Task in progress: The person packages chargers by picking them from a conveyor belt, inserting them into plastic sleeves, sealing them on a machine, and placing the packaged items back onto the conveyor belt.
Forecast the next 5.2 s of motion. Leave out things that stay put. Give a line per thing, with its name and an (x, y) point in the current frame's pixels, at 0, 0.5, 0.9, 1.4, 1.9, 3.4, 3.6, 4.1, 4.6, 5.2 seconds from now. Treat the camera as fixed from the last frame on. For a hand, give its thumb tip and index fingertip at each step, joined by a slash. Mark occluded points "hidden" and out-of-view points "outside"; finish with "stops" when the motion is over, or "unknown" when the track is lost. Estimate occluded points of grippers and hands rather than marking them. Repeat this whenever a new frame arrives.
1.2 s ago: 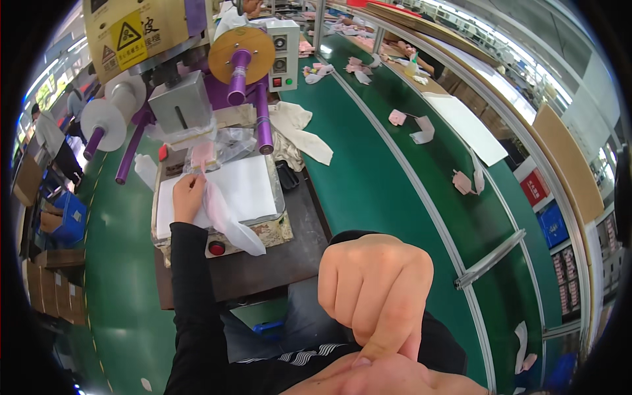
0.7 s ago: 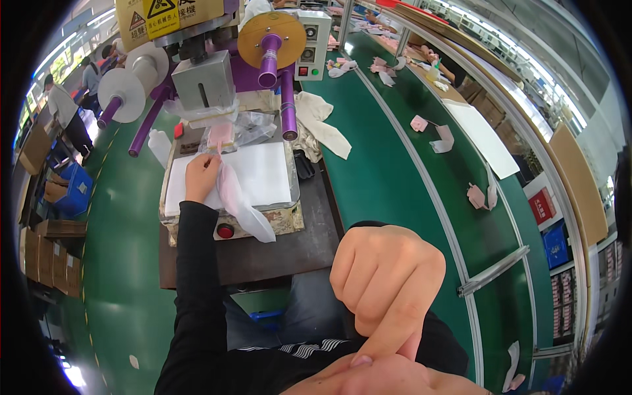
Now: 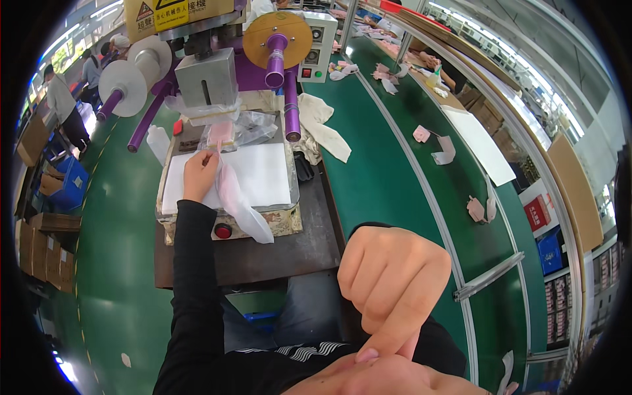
right hand: (417, 361)/(363, 351) (391, 347)/(377, 346) (403, 358)/(380, 353) (399, 367)/(371, 357) (403, 370)/(356, 358) (405, 360)/(376, 348) (394, 357)/(373, 349) (395, 350)/(381, 350) (389, 355)/(367, 353) (385, 353)/(364, 352)

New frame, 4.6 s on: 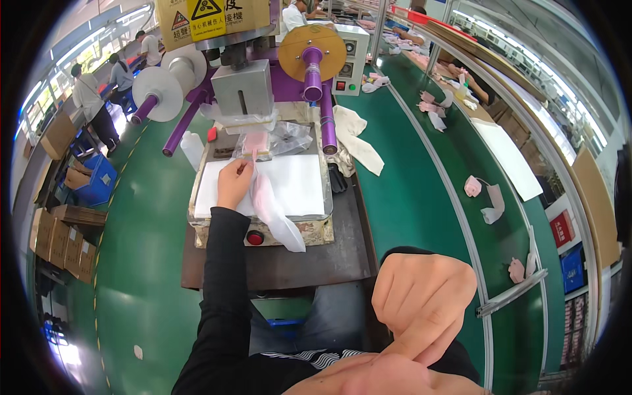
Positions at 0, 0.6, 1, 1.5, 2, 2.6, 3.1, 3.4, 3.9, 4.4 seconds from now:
right hand: (412, 361)/(389, 356) (408, 359)/(386, 355) (403, 360)/(387, 356) (429, 372)/(398, 367) (433, 367)/(405, 361) (444, 364)/(391, 346) (450, 365)/(390, 346) (441, 367)/(390, 349) (436, 368)/(398, 364) (433, 367)/(399, 360)

